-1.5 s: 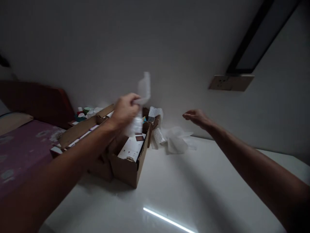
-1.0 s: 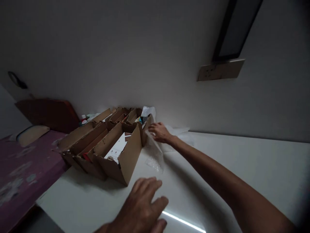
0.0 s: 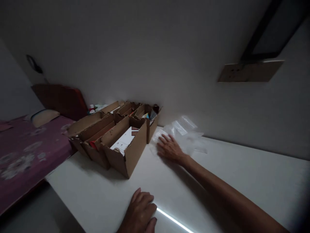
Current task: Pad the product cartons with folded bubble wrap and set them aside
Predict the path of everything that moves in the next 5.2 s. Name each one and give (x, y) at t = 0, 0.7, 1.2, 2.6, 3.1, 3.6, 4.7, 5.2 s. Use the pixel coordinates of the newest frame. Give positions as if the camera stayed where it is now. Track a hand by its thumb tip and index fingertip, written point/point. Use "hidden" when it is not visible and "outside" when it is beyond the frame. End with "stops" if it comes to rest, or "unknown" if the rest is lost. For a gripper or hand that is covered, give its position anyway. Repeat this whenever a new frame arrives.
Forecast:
cardboard carton with white product box: (124, 146) (123, 147) (151, 190) (197, 176) (195, 170) (189, 171) (161, 175) (177, 174)
long bubble wrap strip: (183, 128) (183, 128) (183, 128) hidden (305, 153) outside stops
short bubble wrap sheet: (160, 142) (169, 135) hidden hidden hidden hidden hidden hidden
pile of bubble wrap sheets: (182, 139) (182, 134) (182, 134) (182, 134) (182, 134) (182, 134) (191, 136) (191, 136)
left hand: (149, 218)/(155, 213) (121, 192)/(123, 180) (117, 215)/(111, 193) (160, 187)/(161, 171) (160, 187)/(160, 167) (160, 187)/(156, 167) (142, 190)/(135, 174) (152, 186)/(147, 174)
right hand: (160, 151)/(159, 145) (140, 133)/(135, 128) (170, 187)/(165, 194) unknown

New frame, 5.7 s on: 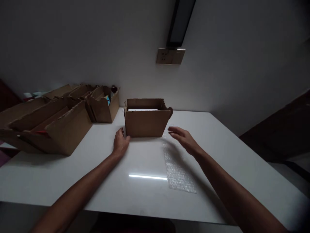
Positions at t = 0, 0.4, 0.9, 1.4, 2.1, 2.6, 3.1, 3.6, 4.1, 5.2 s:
cardboard carton with white product box: (141, 125) (147, 118) (147, 118) (147, 118) (147, 118) (147, 118) (147, 118) (147, 118) (147, 118) (157, 154)
long bubble wrap strip: (178, 170) (175, 165) (175, 164) (173, 164) (172, 172) (168, 167) (166, 172) (164, 173) (163, 187) (182, 143)
right hand: (170, 134)/(166, 129) (175, 170)/(172, 164) (180, 172)/(175, 166) (177, 202)/(173, 186) (185, 187)/(180, 183) (174, 194)/(166, 189) (173, 200)/(168, 191) (170, 197)/(165, 186) (174, 186)/(169, 180) unknown

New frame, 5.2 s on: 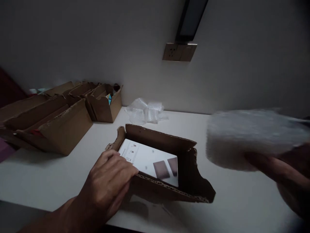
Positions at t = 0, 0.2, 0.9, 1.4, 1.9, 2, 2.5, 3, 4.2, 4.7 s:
cardboard carton with white product box: (157, 167) (156, 168) (153, 177) (156, 180) (154, 181) (155, 179) (160, 179) (155, 166) (175, 153) (242, 124)
long bubble wrap strip: (189, 157) (195, 148) (203, 165) (201, 172) (194, 173) (193, 169) (186, 165) stops
left hand: (127, 173)/(139, 175) (127, 176)/(139, 177) (131, 177)/(142, 179) (130, 176)/(143, 179) (131, 176)/(143, 178) (131, 175)/(144, 177) (134, 177)/(146, 177) (119, 175)/(120, 155) (150, 157)/(149, 146) (166, 172)/(173, 162)

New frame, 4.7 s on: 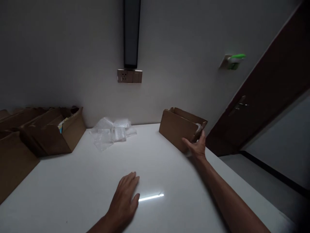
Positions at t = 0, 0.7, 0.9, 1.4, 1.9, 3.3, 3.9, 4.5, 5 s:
cardboard carton with white product box: (181, 129) (174, 119) stops
cardboard carton with blue packets: (57, 131) (57, 131) (57, 131) (57, 125) (68, 164) (90, 164) (93, 157) stops
short bubble wrap sheet: hidden hidden hidden hidden hidden (145, 152) (149, 156) (125, 209) (125, 206)
left hand: (133, 195)/(139, 179) (140, 193)/(142, 184) (133, 188)/(134, 179) (71, 121)/(68, 116) (31, 189)/(44, 183) (73, 194)/(66, 178) (66, 232)/(73, 214) outside outside
right hand: (183, 137)/(201, 130) (165, 149)/(167, 149) (143, 168)/(143, 158) (122, 194)/(116, 179) (127, 182)/(128, 168) (124, 182)/(117, 165) (157, 144)/(160, 140) (149, 176)/(148, 162) outside

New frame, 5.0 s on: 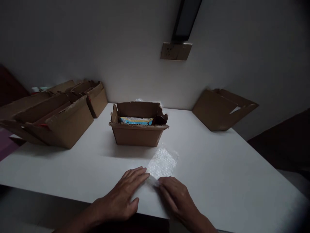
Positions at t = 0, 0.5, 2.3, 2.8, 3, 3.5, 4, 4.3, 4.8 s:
cardboard carton with blue packets: (138, 125) (138, 125) (142, 123) (141, 123) (141, 123) (140, 124) (173, 125) (158, 137) (169, 140)
short bubble wrap sheet: (161, 165) (167, 187) hidden (148, 127) (151, 129) (159, 134) stops
left hand: (134, 198)/(151, 176) (147, 189)/(155, 176) (120, 128)/(126, 114) (119, 129)/(126, 119) (120, 128)/(126, 116) (108, 134)/(103, 121) (145, 135)/(144, 124) (136, 144)/(135, 134) (149, 144)/(145, 138)
right hand: (162, 186)/(155, 187) (165, 218)/(162, 197) unknown

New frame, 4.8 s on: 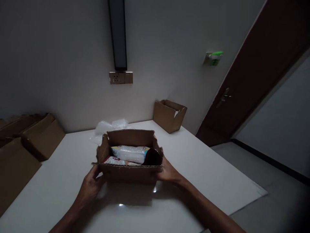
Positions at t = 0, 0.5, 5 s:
cardboard carton with blue packets: (130, 157) (131, 137) (173, 133)
cardboard carton with red packets: (15, 172) (15, 172) (74, 168)
left hand: (110, 170)/(108, 163) (112, 153)/(108, 145) (63, 196)/(58, 187)
right hand: (150, 174)/(152, 142) (149, 149)/(146, 125) (137, 156)/(132, 156)

